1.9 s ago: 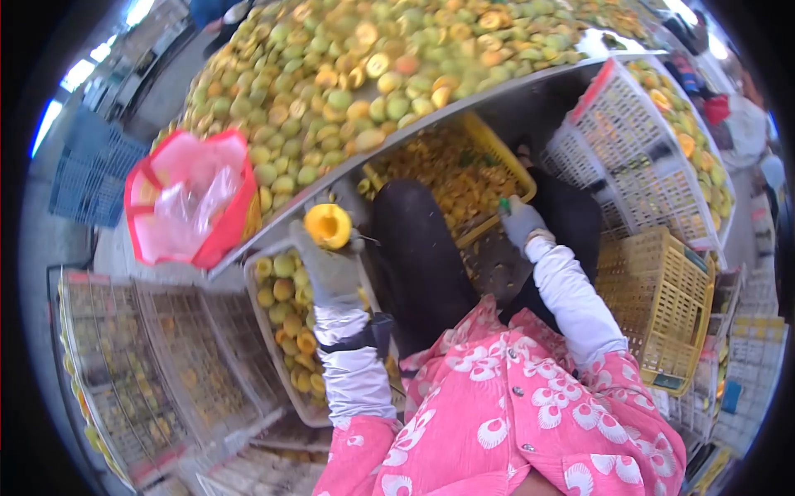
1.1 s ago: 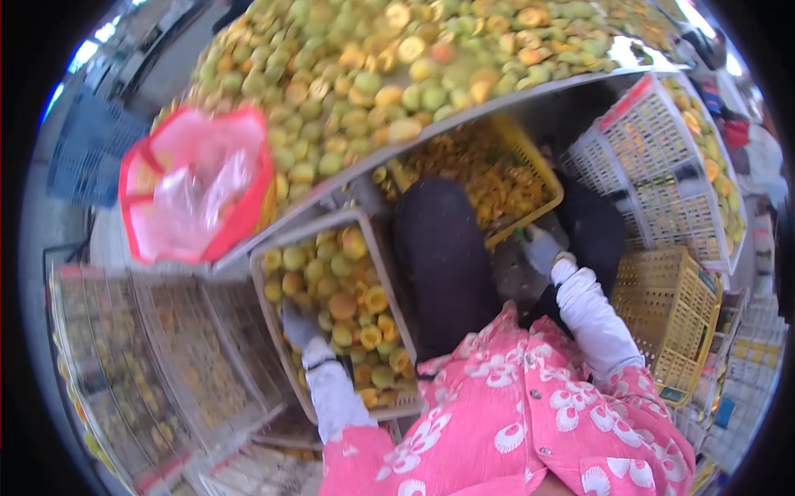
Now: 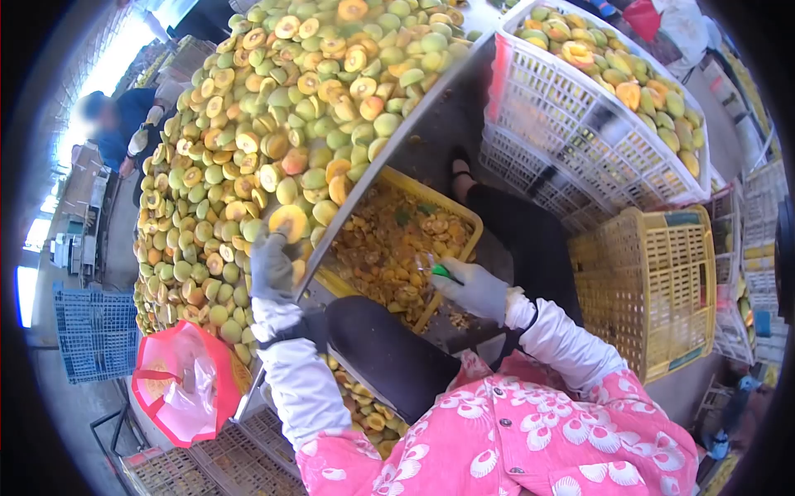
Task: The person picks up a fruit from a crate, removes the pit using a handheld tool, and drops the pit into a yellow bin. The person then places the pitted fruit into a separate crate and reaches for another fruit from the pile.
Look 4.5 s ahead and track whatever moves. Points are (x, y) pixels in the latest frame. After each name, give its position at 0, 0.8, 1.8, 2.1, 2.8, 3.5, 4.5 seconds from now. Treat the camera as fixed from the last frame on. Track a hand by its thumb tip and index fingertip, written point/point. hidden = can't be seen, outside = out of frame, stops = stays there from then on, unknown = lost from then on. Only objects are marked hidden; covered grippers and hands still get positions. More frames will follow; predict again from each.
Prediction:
green-handled pitting tool: (435, 268) (416, 344) (426, 337) (420, 329) (421, 257) (414, 304) (458, 249)
yellow peach half: (288, 223) (397, 336) (416, 311) (412, 305) (356, 256) (370, 284) hidden
left hand: (290, 228)/(288, 217) (357, 328)/(390, 303) (394, 289)/(418, 288) (389, 283)/(423, 281) (333, 259)/(350, 243) (356, 294)/(363, 266) (360, 371)/(339, 365)
right hand: (434, 282)/(437, 280) (409, 358)/(411, 352) (423, 340)/(438, 370) (420, 324)/(435, 358) (414, 264)/(426, 257) (411, 321)/(415, 313) (445, 255)/(453, 250)

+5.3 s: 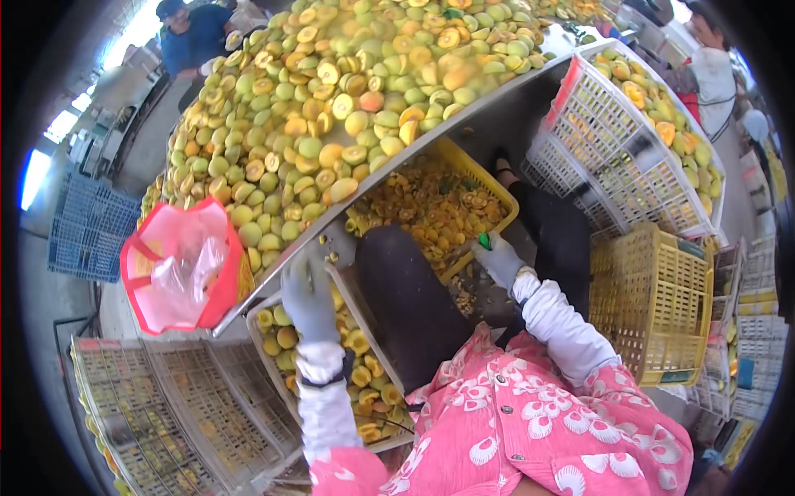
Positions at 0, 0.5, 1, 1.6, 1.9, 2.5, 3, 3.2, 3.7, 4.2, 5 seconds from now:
green-handled pitting tool: (483, 239) (493, 232) (470, 213) (485, 234) (487, 244) (488, 257) (505, 280) (504, 268) (480, 225) (461, 194) (469, 235)
large orange peach half: hidden hidden (412, 165) (471, 224) (482, 232) (484, 233) (499, 237) (489, 232) (466, 201) (442, 200) (439, 235)
left hand: (318, 260)/(312, 248) (328, 161)/(341, 143) (384, 156)/(413, 141) (445, 206)/(472, 189) (461, 216)/(476, 195) (478, 197)/(485, 203) (489, 208)/(500, 204) (468, 197)/(496, 203) (431, 173)/(475, 181) (437, 192)/(436, 175) (431, 229)/(426, 211)
right hand: (472, 244)/(478, 247) (485, 235)/(482, 239) (469, 224)/(461, 232) (484, 245)/(473, 251) (487, 255)/(465, 255) (498, 263)/(490, 315) (513, 258)/(511, 315) (510, 250)/(507, 305) (482, 224)/(485, 268) (459, 200)/(449, 214) (465, 250)/(470, 242)

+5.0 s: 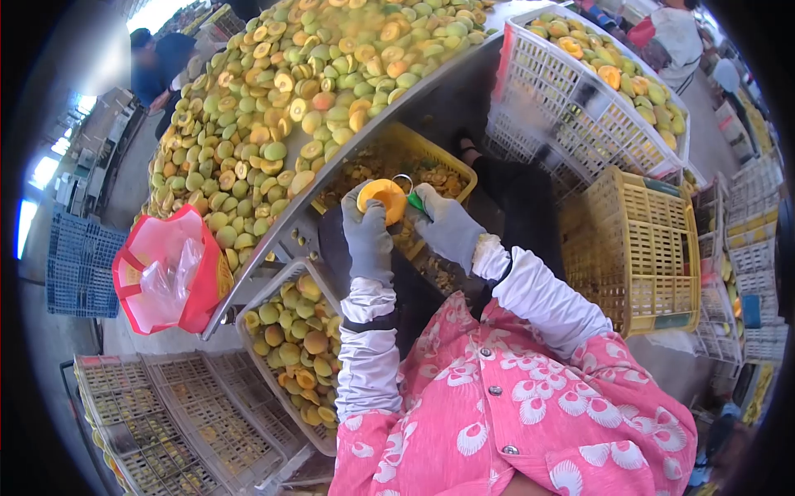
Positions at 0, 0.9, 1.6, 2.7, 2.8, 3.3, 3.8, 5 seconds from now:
green-handled pitting tool: (411, 197) (441, 221) (432, 214) (399, 184) (401, 189) (406, 209) (418, 233) (427, 189)
yellow peach half: hidden hidden hidden (383, 167) (384, 174) (397, 187) (415, 205) (301, 264)
left hand: (372, 195)/(367, 181) (394, 396)/(380, 386) (293, 284)/(285, 278) (351, 146)/(379, 145) (346, 156)/(379, 151) (367, 154)/(401, 165) (403, 172)/(429, 191) (282, 260)/(290, 257)
right hand: (409, 211)/(413, 204) (429, 226)/(432, 228) (425, 221)/(426, 221) (395, 190)/(400, 203) (397, 196)/(403, 207) (400, 212)/(399, 243) (417, 217)/(428, 258) (425, 190)/(436, 189)

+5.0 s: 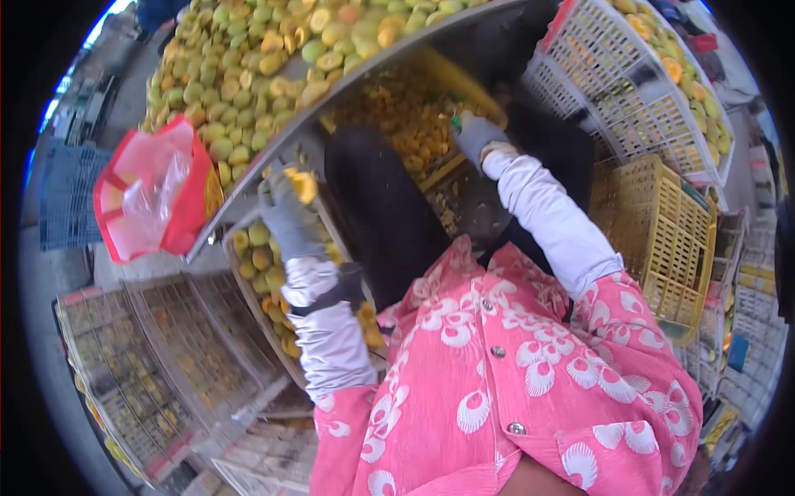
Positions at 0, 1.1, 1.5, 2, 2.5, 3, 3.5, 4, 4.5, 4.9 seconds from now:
green-handled pitting tool: (455, 122) (461, 145) (414, 105) (424, 127) (424, 138) (412, 123) (433, 98) (452, 114) (438, 129) (421, 101)
small yellow peach half: hidden hidden (307, 68) (407, 111) (413, 118) (397, 98) (424, 76) hidden hidden hidden
left hand: (279, 178)/(289, 175) (279, 76)/(269, 76) (302, 59)/(310, 59) (359, 92)/(401, 70) (381, 75)/(421, 84) (368, 67)/(406, 90) (406, 45)/(444, 74) (280, 226)/(276, 231) (312, 124)/(294, 108) (325, 52)/(343, 53)
right hand: (453, 122)/(463, 124) (457, 149)/(463, 150) (411, 116)/(411, 124) (418, 138)/(418, 140) (416, 150)/(425, 142) (403, 128)/(397, 161) (434, 83)/(438, 114) (443, 120)/(446, 131) (431, 134)/(436, 142) (419, 111)/(417, 120)

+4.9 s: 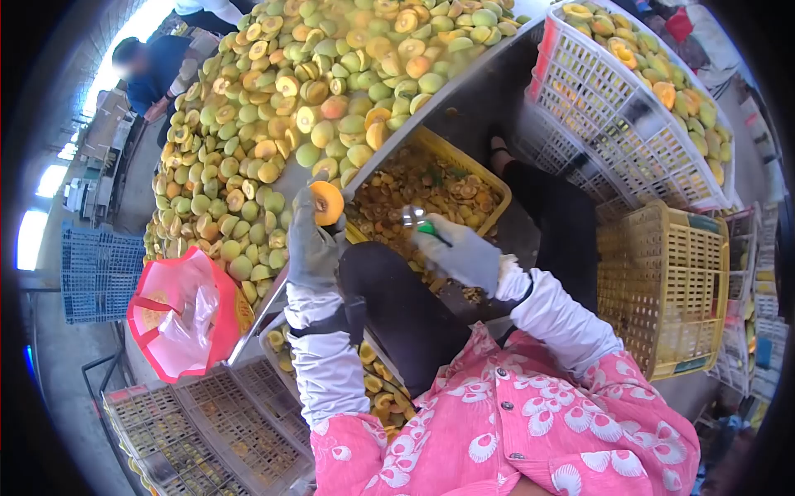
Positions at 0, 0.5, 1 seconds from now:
green-handled pitting tool: (421, 224) (414, 271) (431, 310)
orange peach half: (324, 203) (393, 265) (423, 305)
left hand: (316, 193)/(334, 183) (347, 257)/(390, 224) (381, 288)/(420, 255)
right hand: (420, 239)/(421, 242) (406, 289)/(416, 285) (424, 323)/(419, 321)

